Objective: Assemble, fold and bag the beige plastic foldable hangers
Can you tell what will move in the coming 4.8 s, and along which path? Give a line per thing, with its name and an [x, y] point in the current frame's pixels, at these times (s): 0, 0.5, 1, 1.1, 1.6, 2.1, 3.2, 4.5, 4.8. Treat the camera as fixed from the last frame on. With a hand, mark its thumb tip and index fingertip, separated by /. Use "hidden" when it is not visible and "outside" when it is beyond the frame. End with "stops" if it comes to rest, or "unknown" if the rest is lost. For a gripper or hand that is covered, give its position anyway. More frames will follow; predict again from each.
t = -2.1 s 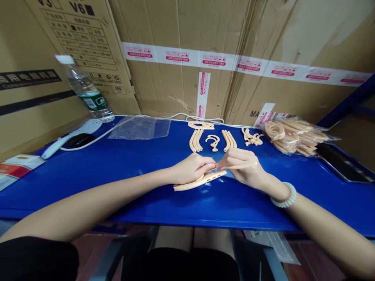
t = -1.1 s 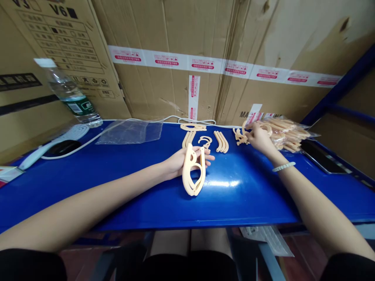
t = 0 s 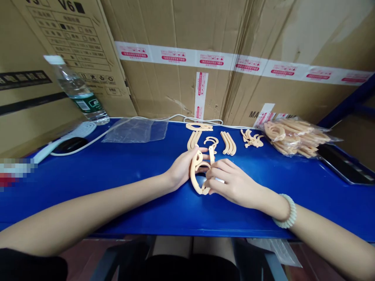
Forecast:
beige foldable hanger: [201, 171] [204, 161] [202, 163] [203, 162] [198, 157] [198, 156] [201, 150] [205, 157] [204, 162]
curved beige hanger arm: hidden [234, 159] [234, 161] [235, 160] [233, 158] [237, 144] [233, 143] stops
small beige hanger clip: hidden hidden hidden hidden hidden hidden hidden [232, 158] [229, 168]
left hand: [200, 144]/[209, 150] [208, 153]/[207, 165] [204, 152]/[201, 164] [204, 153]/[201, 164] [201, 151]/[199, 161] [200, 150]/[201, 161] [202, 150]/[205, 156] [202, 153]/[209, 152] [205, 160]/[211, 156]
right hand: [209, 185]/[208, 186] [217, 171]/[220, 174] [216, 172]/[219, 180] [218, 171]/[219, 180] [219, 167]/[218, 170] [239, 148]/[234, 150] [227, 162]/[215, 156] [226, 148]/[227, 145] [218, 159]/[219, 165]

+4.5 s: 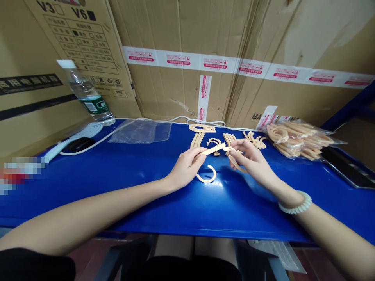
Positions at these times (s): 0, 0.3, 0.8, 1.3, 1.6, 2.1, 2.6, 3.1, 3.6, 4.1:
beige foldable hanger: [208, 158] [207, 163] [207, 164] [205, 167] [205, 167] [196, 164] [200, 165] [201, 158] [200, 154] [203, 151]
small beige hanger clip: [236, 159] [232, 170] [233, 177] [231, 176] [230, 176] [230, 172] [260, 135] [252, 140] hidden hidden
left hand: [206, 154]/[212, 153] [208, 161]/[214, 157] [209, 163]/[210, 164] [206, 163]/[204, 165] [208, 162]/[204, 164] [204, 150]/[207, 158] [202, 149]/[207, 151] [198, 145]/[200, 146] [202, 142]/[200, 142] [197, 140]/[187, 120]
right hand: [229, 150]/[231, 147] [221, 160]/[222, 166] [219, 163]/[215, 170] [217, 164]/[221, 175] [217, 164]/[222, 175] [219, 159]/[217, 165] [254, 134]/[254, 135] [257, 141]/[249, 143] [215, 173]/[206, 164] [220, 165]/[216, 161]

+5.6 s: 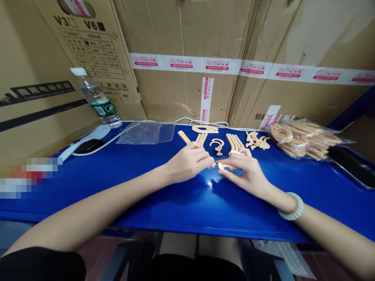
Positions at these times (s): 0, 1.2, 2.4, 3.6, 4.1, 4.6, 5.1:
beige foldable hanger: [205, 130] [205, 130] [205, 130] [205, 130] [205, 130] [211, 129] [224, 122]
beige hanger hook: [231, 159] [234, 151] [258, 136] hidden hidden hidden hidden
left hand: [211, 162]/[209, 165] [201, 157]/[204, 150] [202, 155]/[206, 152] [190, 144]/[199, 145] [195, 136]/[201, 131] [213, 134]/[216, 130] [224, 129]/[230, 122]
right hand: [218, 171]/[218, 166] [228, 153]/[226, 151] [258, 137]/[252, 133] [231, 161]/[230, 158] [226, 172]/[225, 175] [221, 186]/[221, 184] [232, 153]/[232, 150]

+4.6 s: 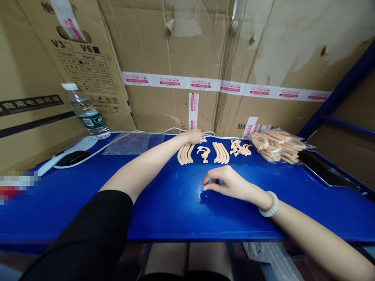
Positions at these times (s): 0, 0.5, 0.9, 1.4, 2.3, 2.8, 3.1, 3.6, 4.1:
beige foldable hanger: [197, 137] [208, 131] [212, 160] [224, 147] [236, 140] [214, 172] [211, 164] [202, 157] [207, 163]
beige hanger hooks: [204, 153] [204, 153] [204, 153] [204, 153] [204, 146] stops
left hand: [200, 142]/[203, 138] [209, 137]/[214, 131] [214, 169]/[217, 152] [197, 178]/[197, 158] [207, 155]/[208, 152] [210, 171]/[210, 164] [205, 165]/[201, 165] [194, 153]/[189, 154] [204, 168]/[199, 170]
right hand: [203, 189]/[204, 188] [213, 158]/[213, 156] [217, 151]/[217, 155] [237, 136]/[234, 140] [254, 126]/[247, 134] [218, 153]/[217, 158] [216, 157]/[215, 155] [218, 154]/[223, 156] [216, 159]/[217, 156]

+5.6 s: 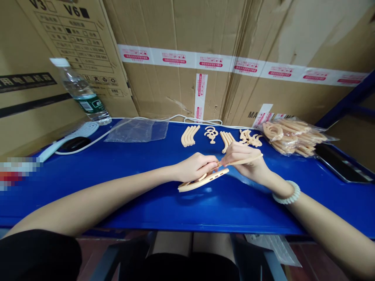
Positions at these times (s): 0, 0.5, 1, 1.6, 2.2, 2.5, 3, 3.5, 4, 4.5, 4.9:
beige foldable hanger: [203, 180] [199, 163] [201, 163] [201, 162] [206, 160] [206, 161] [203, 157] [200, 155] stops
small beige hanger clip: [244, 160] [265, 123] [254, 137] hidden hidden hidden hidden hidden hidden hidden hidden
curved beige hanger arm: hidden hidden hidden hidden [214, 153] [218, 155] [232, 152] [255, 133] [240, 144] [239, 144] [235, 140]
left hand: [220, 165]/[214, 176] [213, 145]/[217, 153] [209, 145]/[214, 146] [204, 137]/[213, 139] [209, 155]/[210, 153] [207, 158]/[209, 152] [206, 148]/[205, 154] stops
right hand: [227, 162]/[220, 169] [263, 128]/[260, 120] [253, 137]/[252, 134] [209, 188]/[205, 183] [213, 177]/[212, 176] [214, 174]/[213, 176] [220, 161]/[222, 167] [244, 140]/[239, 140] [243, 149]/[238, 152] [242, 151]/[235, 148] [226, 164]/[221, 149]

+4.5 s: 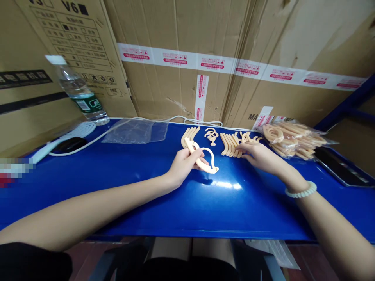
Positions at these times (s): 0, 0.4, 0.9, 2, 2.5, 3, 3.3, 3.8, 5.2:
beige foldable hanger: [202, 158] [202, 157] [204, 160] [208, 151] [208, 156] [205, 165] [204, 166] [199, 173] [206, 154]
curved beige hanger arm: [240, 147] [237, 144] [236, 140] stops
small beige hanger clip: hidden hidden hidden hidden [231, 157] [232, 177] [233, 180] [225, 169] [246, 142]
left hand: [203, 149]/[202, 156] [204, 149]/[204, 156] [207, 151]/[207, 158] [207, 153]/[212, 147] [203, 152]/[210, 148] [205, 162]/[209, 159] [204, 164]/[205, 163] [208, 162]/[204, 166] [206, 146]/[203, 142]
right hand: [242, 153]/[235, 151] [227, 167]/[221, 151] [221, 158]/[222, 143] [224, 162]/[215, 149] [226, 153]/[224, 153] [218, 165]/[218, 172] [217, 165]/[215, 174] [217, 169]/[224, 180] [240, 144]/[234, 135]

